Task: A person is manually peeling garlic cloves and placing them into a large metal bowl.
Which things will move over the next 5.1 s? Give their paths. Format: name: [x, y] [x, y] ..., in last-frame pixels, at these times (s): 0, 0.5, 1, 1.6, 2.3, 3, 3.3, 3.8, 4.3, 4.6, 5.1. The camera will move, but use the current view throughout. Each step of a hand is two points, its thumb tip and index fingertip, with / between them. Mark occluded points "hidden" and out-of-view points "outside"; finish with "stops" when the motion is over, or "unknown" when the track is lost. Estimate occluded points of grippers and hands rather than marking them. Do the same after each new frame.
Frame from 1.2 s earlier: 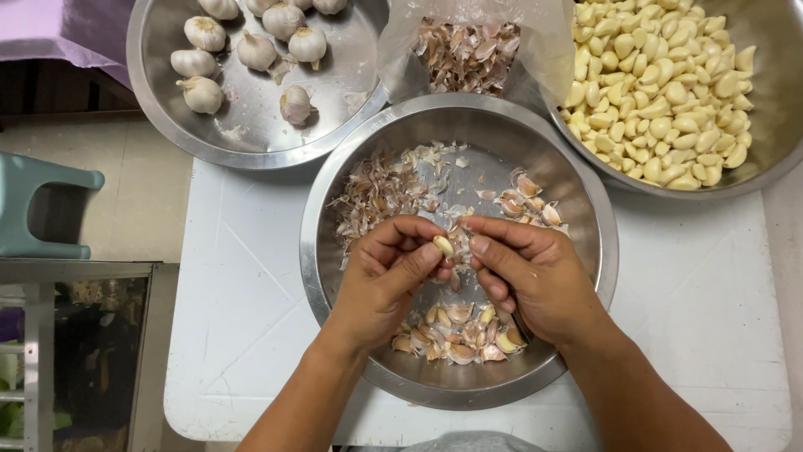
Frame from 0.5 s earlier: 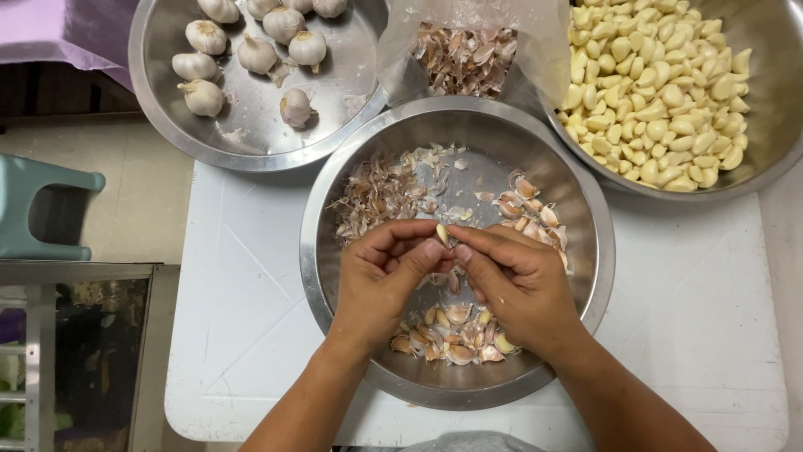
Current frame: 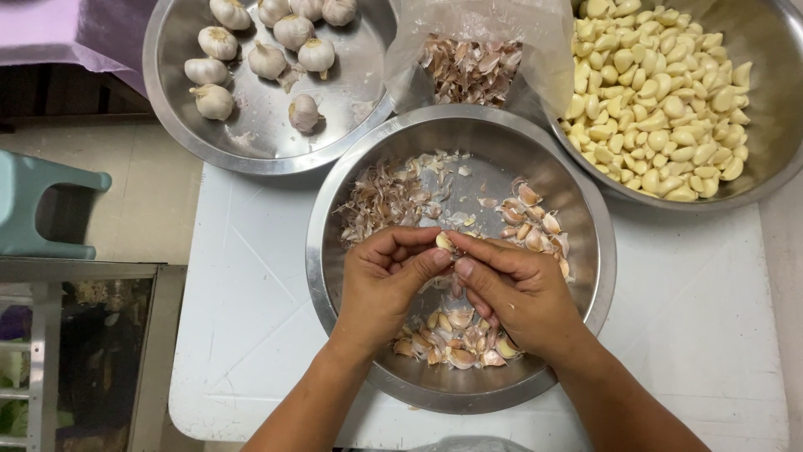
small pale garlic clove: [444, 242] [449, 245] [446, 243] [448, 243] [448, 240] [452, 240] [452, 241] [442, 243] [453, 249] [453, 250] [463, 257]
left hand: [445, 251]/[438, 230] [452, 254]/[445, 231] [444, 252]/[442, 230] [448, 253]/[444, 228] [451, 253]/[444, 227] [453, 250]/[446, 226] [452, 253]/[445, 229] [440, 246]/[438, 231] [453, 250]/[451, 238] [453, 255]/[449, 244] [458, 259]/[459, 249]
right hand: [466, 267]/[454, 234] [474, 256]/[462, 231] [467, 259]/[459, 231] [467, 260]/[460, 234] [470, 264]/[465, 232] [471, 261]/[462, 232] [474, 258]/[464, 232] [474, 255]/[464, 226] [476, 252]/[462, 235] [474, 255]/[461, 242] [475, 252]/[462, 250]

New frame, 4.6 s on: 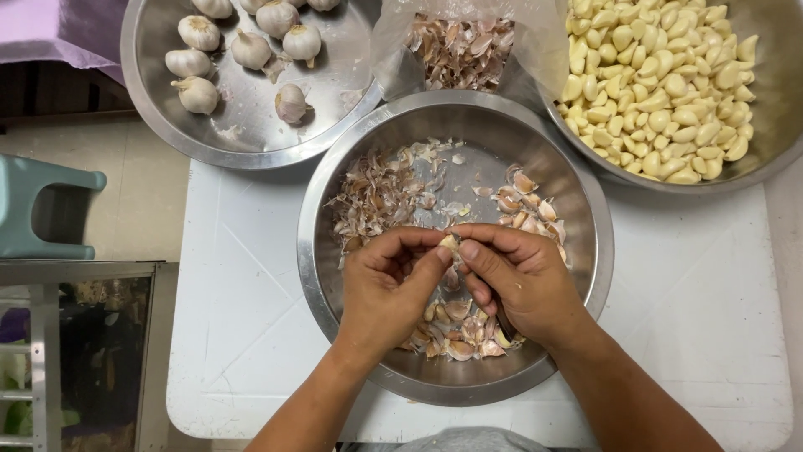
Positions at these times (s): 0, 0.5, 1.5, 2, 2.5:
small pale garlic clove: [448, 244] [458, 250] [439, 236] [447, 246] [434, 233]
small dark-handled paring knife: [503, 320] [510, 327] [515, 308] [518, 299] hidden
left hand: [447, 249]/[443, 238] [452, 253]/[453, 242] [434, 240]/[436, 225] stops
right hand: [470, 248]/[456, 234] [471, 245]/[457, 242] [464, 256]/[451, 227] [498, 220]/[490, 199] [476, 239]/[478, 202]

